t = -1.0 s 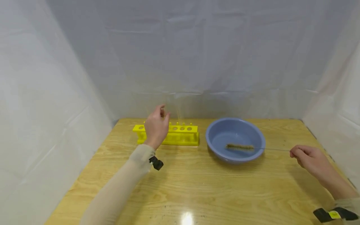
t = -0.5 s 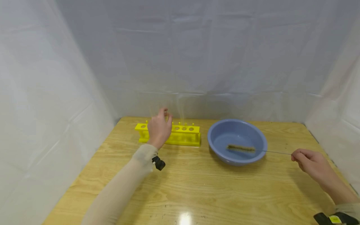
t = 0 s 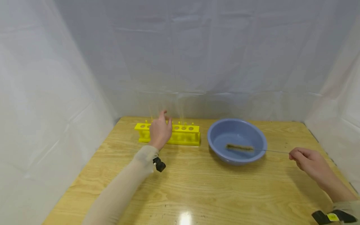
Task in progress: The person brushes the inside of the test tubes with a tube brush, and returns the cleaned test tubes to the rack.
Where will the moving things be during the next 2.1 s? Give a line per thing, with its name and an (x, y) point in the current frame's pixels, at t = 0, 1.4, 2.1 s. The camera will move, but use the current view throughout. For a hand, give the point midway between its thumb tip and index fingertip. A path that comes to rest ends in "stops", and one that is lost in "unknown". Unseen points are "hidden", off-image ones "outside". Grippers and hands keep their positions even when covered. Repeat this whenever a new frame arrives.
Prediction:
left hand: (165, 114) (168, 125) (178, 116)

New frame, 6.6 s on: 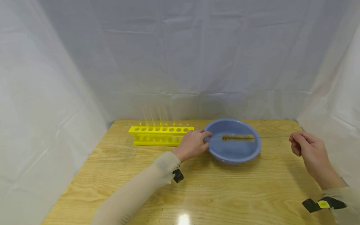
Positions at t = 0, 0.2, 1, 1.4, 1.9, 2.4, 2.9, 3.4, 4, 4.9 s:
wire tube brush with brown bristles: (254, 137) (255, 137) (254, 137) (253, 137) (253, 139) (252, 136) (251, 134) (251, 138) (251, 138) (244, 141)
right hand: (283, 136) (284, 136) (283, 137) (282, 138) (282, 142) (281, 138) (280, 138) (280, 141) (280, 140) (271, 141)

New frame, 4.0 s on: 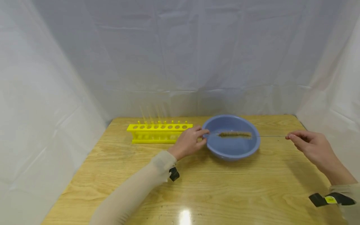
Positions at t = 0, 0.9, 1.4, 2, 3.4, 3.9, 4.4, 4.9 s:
wire tube brush with brown bristles: (250, 135) (243, 138) (231, 138) (214, 139) (214, 139) (214, 139) stops
clear glass test tube: (195, 134) (199, 137) (202, 136) (210, 139) (209, 139) (209, 139) (211, 141) (211, 141)
left hand: (203, 135) (207, 137) (210, 137) (217, 139) (220, 141) stops
right hand: (280, 136) (271, 137) (258, 136) (235, 137) (241, 142) (239, 139) (239, 142) (242, 146)

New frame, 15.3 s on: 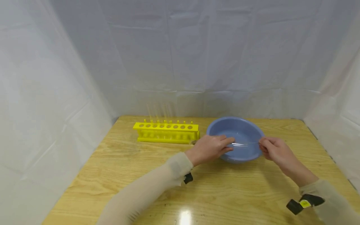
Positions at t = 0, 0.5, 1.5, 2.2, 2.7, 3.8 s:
wire tube brush with brown bristles: (224, 144) (240, 143) (256, 142) (237, 144) (219, 144) (219, 146)
clear glass test tube: (217, 144) (212, 142) (206, 142) (209, 143) (215, 144) (214, 145)
left hand: (228, 145) (219, 144) (214, 142) (218, 144) (226, 144) (224, 146)
right hand: (256, 143) (274, 141) (287, 140) (266, 143) (244, 146) (251, 146)

